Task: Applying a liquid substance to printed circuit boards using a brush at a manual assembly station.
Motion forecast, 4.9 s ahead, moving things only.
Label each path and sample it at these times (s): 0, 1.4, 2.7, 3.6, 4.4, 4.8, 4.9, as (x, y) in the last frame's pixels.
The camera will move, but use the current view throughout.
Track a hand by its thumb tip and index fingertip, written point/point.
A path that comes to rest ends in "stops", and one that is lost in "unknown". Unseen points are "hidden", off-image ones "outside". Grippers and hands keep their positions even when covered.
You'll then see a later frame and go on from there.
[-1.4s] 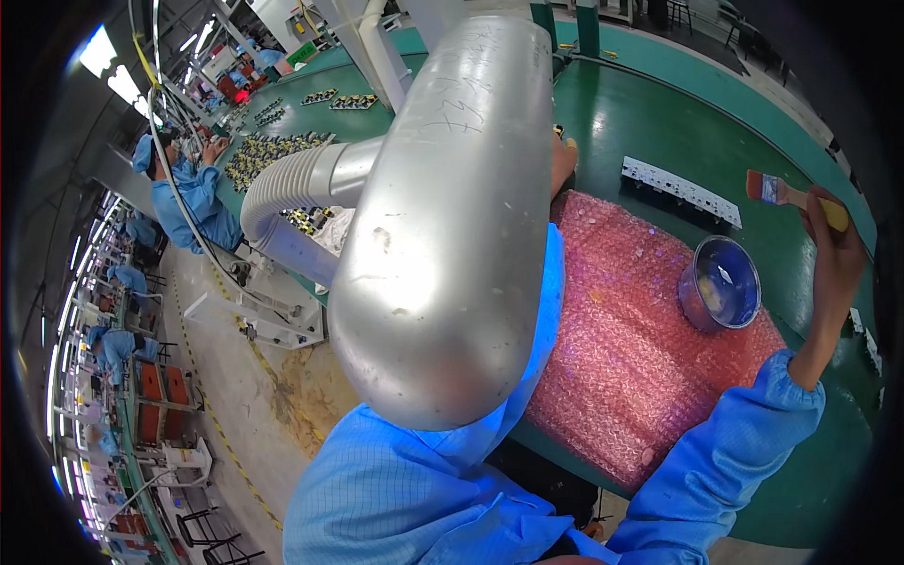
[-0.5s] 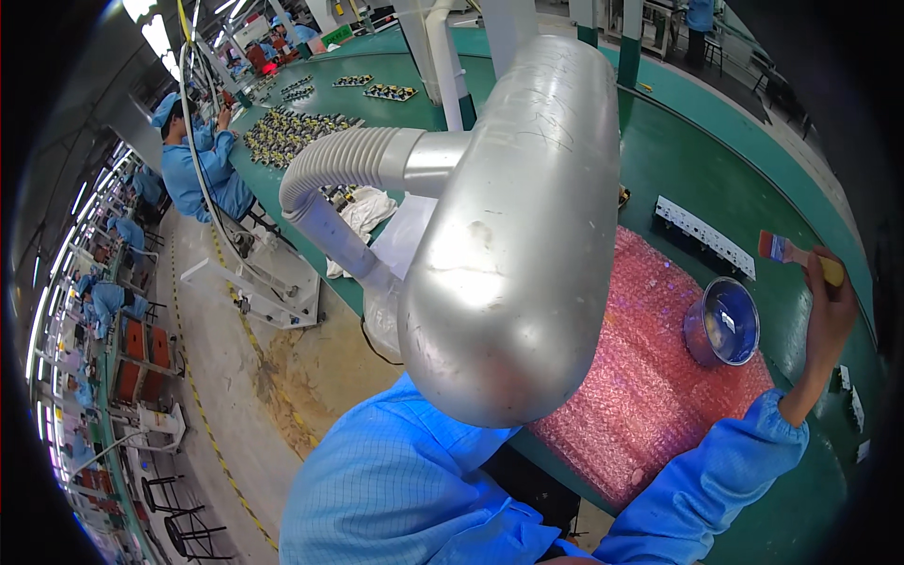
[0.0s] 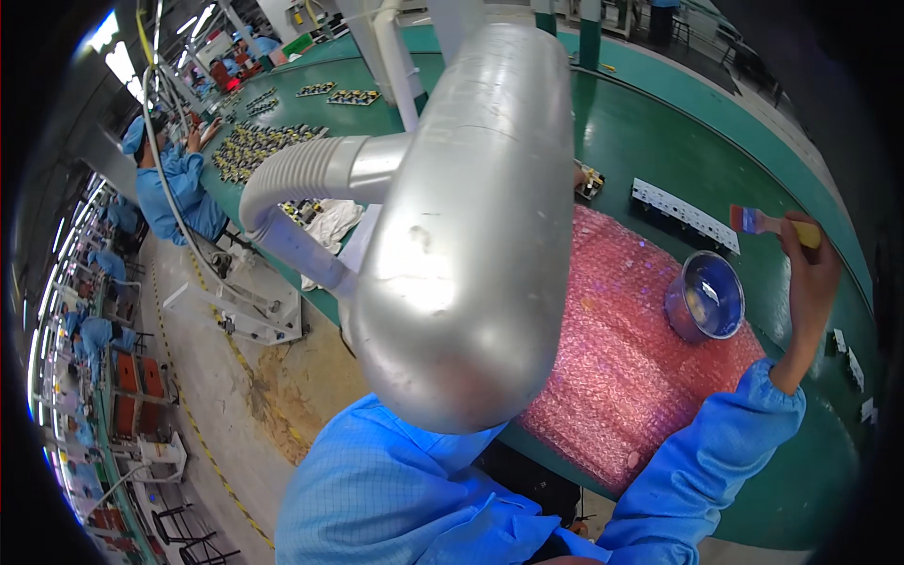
flat brush with yellow wooden handle: (774, 225) (739, 252) (763, 184) (728, 184) (754, 196) (746, 171) (713, 156)
long white printed circuit board: (586, 181) (610, 85) (646, 121) (653, 146) (656, 140) (656, 148) (665, 162)
left hand: (578, 177)/(538, 172) (521, 78)/(569, 75) (580, 94)/(629, 103) (612, 125)/(657, 130) (593, 108)/(646, 114) (602, 112)/(650, 130) (619, 124)/(662, 142)
right hand: (786, 217)/(787, 207) (748, 246)/(751, 239) (789, 198)/(787, 184) (752, 185)/(752, 178) (778, 204)/(778, 196) (767, 183)/(768, 173) (747, 169)/(746, 155)

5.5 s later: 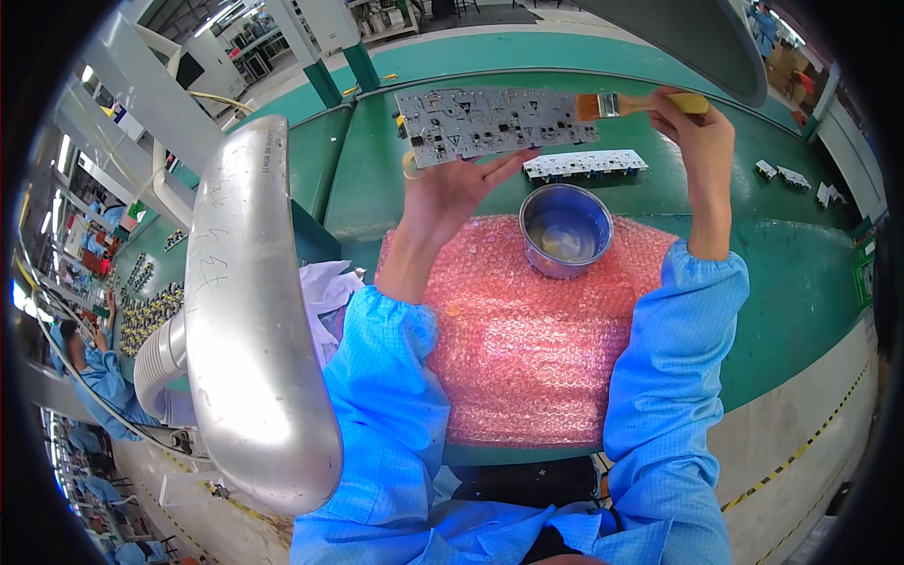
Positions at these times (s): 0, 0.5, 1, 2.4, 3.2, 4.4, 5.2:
flat brush with yellow wooden handle: (641, 103) (672, 108) (624, 100) (567, 95) (546, 108) (631, 112) (621, 112)
long white printed circuit board: (496, 121) (514, 120) (494, 110) (494, 112) (513, 126) (509, 104) (528, 167)
left hand: (420, 119)/(488, 106) (420, 114)/(489, 99) (402, 119)/(464, 101) (436, 122)/(478, 107) (460, 126)/(501, 117) (403, 113)/(458, 98) (435, 153)/(440, 142)
right hand: (658, 95)/(657, 89) (685, 103)/(682, 95) (625, 115)/(622, 98) (573, 117)/(566, 92) (565, 124)/(557, 97) (641, 101)/(640, 101) (621, 108)/(622, 99)

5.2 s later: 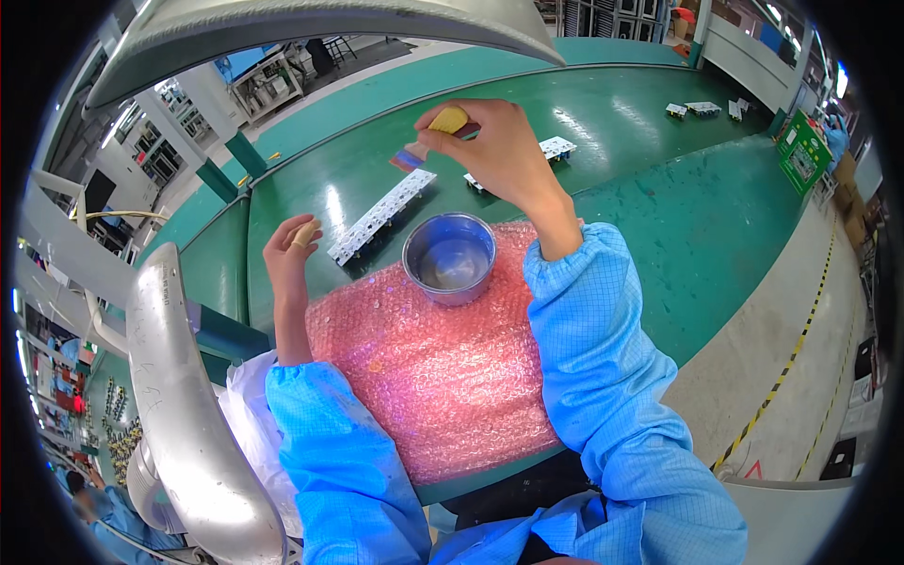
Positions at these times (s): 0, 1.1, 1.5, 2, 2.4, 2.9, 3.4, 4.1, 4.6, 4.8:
flat brush with yellow wooden handle: (429, 138) (377, 209) (366, 197) (334, 197) (333, 193) (325, 198) (325, 202) (316, 203) (333, 208) (336, 202)
left hand: (307, 231)/(309, 219) (371, 213)/(369, 198) (355, 209)/(356, 198) (335, 207)/(336, 196) (338, 205)/(340, 193) (332, 206)/(335, 197) (332, 206)/(332, 196) (340, 202)/(344, 189) (328, 208)/(332, 197) (327, 207)/(331, 193)
right hand: (425, 137)/(429, 125) (382, 208)/(366, 202) (378, 207)/(356, 190) (553, 474)/(529, 455) (586, 474)/(581, 464) (594, 484)/(596, 477) (588, 468)/(594, 474) (568, 436)/(568, 430) (597, 474)/(593, 477) (603, 488)/(600, 489)

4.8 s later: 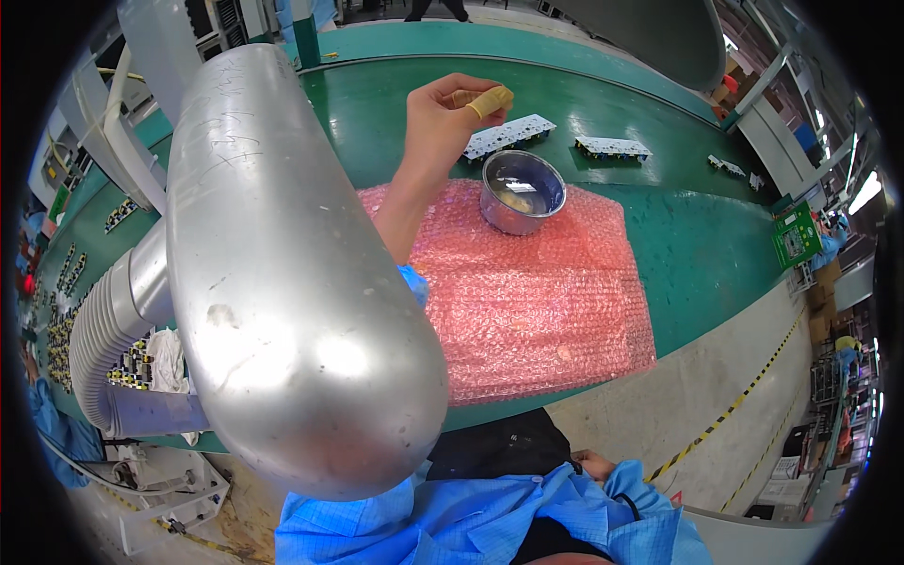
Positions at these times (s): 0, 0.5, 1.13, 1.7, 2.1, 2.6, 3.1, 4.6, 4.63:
flat brush with yellow wooden handle: (501, 96) (492, 98) (483, 94) (489, 99) (484, 87) stops
smartphone with pale case: hidden hidden (569, 454) (584, 453) (590, 457) (584, 460) stops
left hand: (495, 95)/(496, 87) (487, 101)/(492, 89) (478, 98)/(480, 89) (475, 96)/(479, 88) (460, 84)/(468, 76) (463, 79)/(467, 71) (456, 82)/(462, 72) stops
right hand: (566, 461)/(561, 462) (563, 449)/(563, 452) (561, 456)/(564, 451) (578, 462)/(588, 457) (601, 463)/(601, 450) (573, 456)/(571, 450) (575, 440)/(568, 451) (575, 445)/(570, 459) (577, 445)/(572, 459)

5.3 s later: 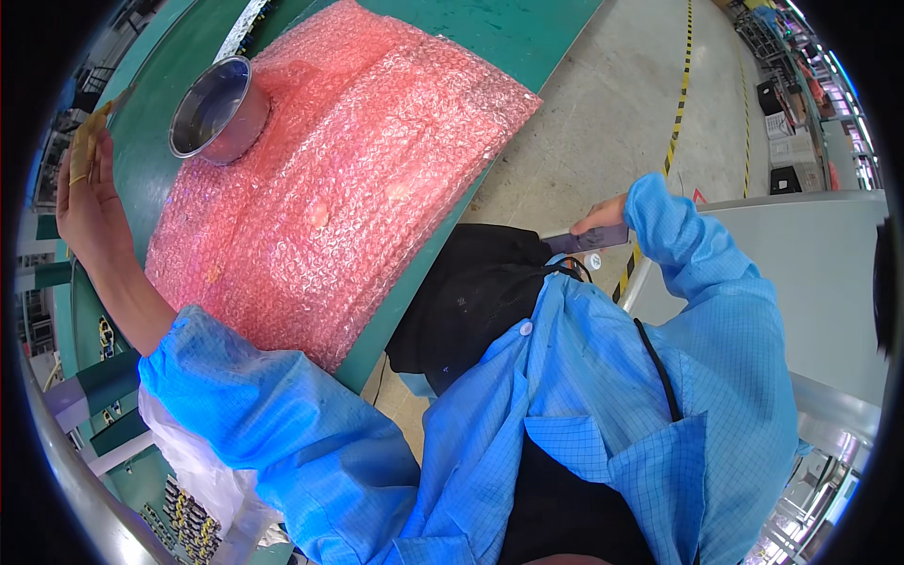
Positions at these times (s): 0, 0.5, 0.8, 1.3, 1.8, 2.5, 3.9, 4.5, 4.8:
flat brush with yellow wooden handle: (107, 110) (111, 105) (110, 106) (111, 108) (115, 107) (114, 105) (121, 113) (125, 110) (128, 109)
smartphone with pale case: (588, 239) (565, 247) (557, 244) (560, 245) (555, 247) (559, 256) (572, 258) (568, 262) (582, 269)
left hand: (78, 157)/(85, 135) (81, 155)/(87, 131) (81, 155)/(87, 132) (81, 156)/(87, 135) (85, 153)/(90, 133) (85, 149)/(91, 129) (93, 151)/(99, 131) (97, 150)/(102, 132) (101, 145)/(107, 126)
right hand: (571, 229)/(582, 246) (573, 256)/(560, 251) (564, 260)/(543, 243) (576, 259)/(536, 247) (569, 259)/(524, 241) (569, 268)/(530, 237) (593, 272)/(539, 238) (584, 280)/(530, 250) (598, 288)/(542, 257)

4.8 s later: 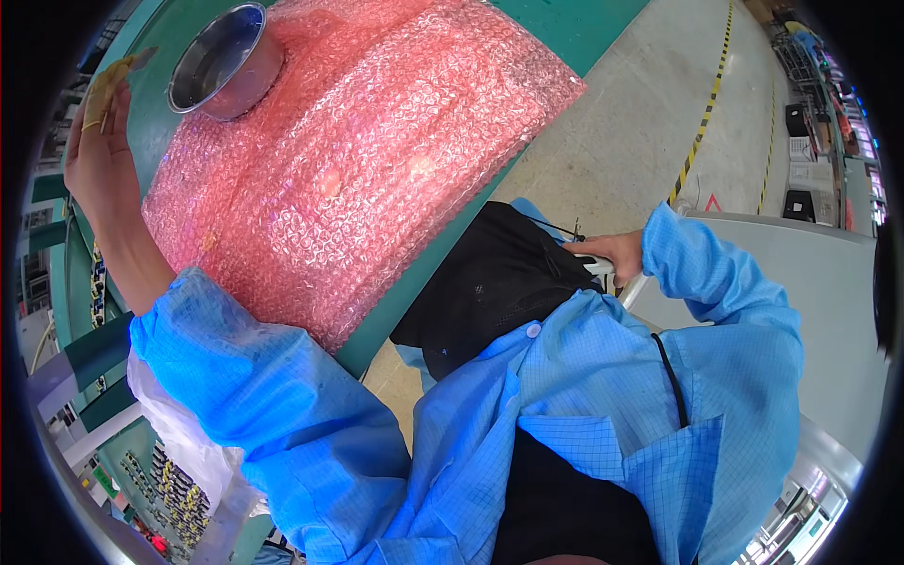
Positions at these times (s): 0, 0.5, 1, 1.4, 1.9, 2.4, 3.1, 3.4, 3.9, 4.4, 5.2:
flat brush with yellow wooden handle: (126, 65) (126, 67) (119, 74) (117, 81) (130, 68) (119, 65) (129, 62) (123, 75) hidden hidden (128, 60)
smartphone with pale case: (596, 266) (591, 260) (588, 252) (590, 248) (599, 256) (593, 258) (597, 263) (584, 249) hidden hidden hidden
left hand: (94, 107)/(102, 86) (94, 107)/(101, 88) (99, 103)/(105, 92) (106, 89)/(111, 81) (123, 89)/(120, 71) (100, 96)/(103, 75) (106, 89)/(112, 71) (100, 101)/(106, 83) (104, 75)/(113, 63) (109, 81)/(117, 72) (108, 79)/(111, 71)
right hand: (610, 287)/(557, 248) (599, 282)/(554, 241) (592, 276)/(556, 230) (598, 269)/(564, 227) (627, 281)/(566, 237) (613, 280)/(545, 238) (602, 289)/(551, 251) (593, 265)/(558, 241) (575, 239)/(559, 217) (569, 243)/(556, 228) (556, 230)/(544, 210)

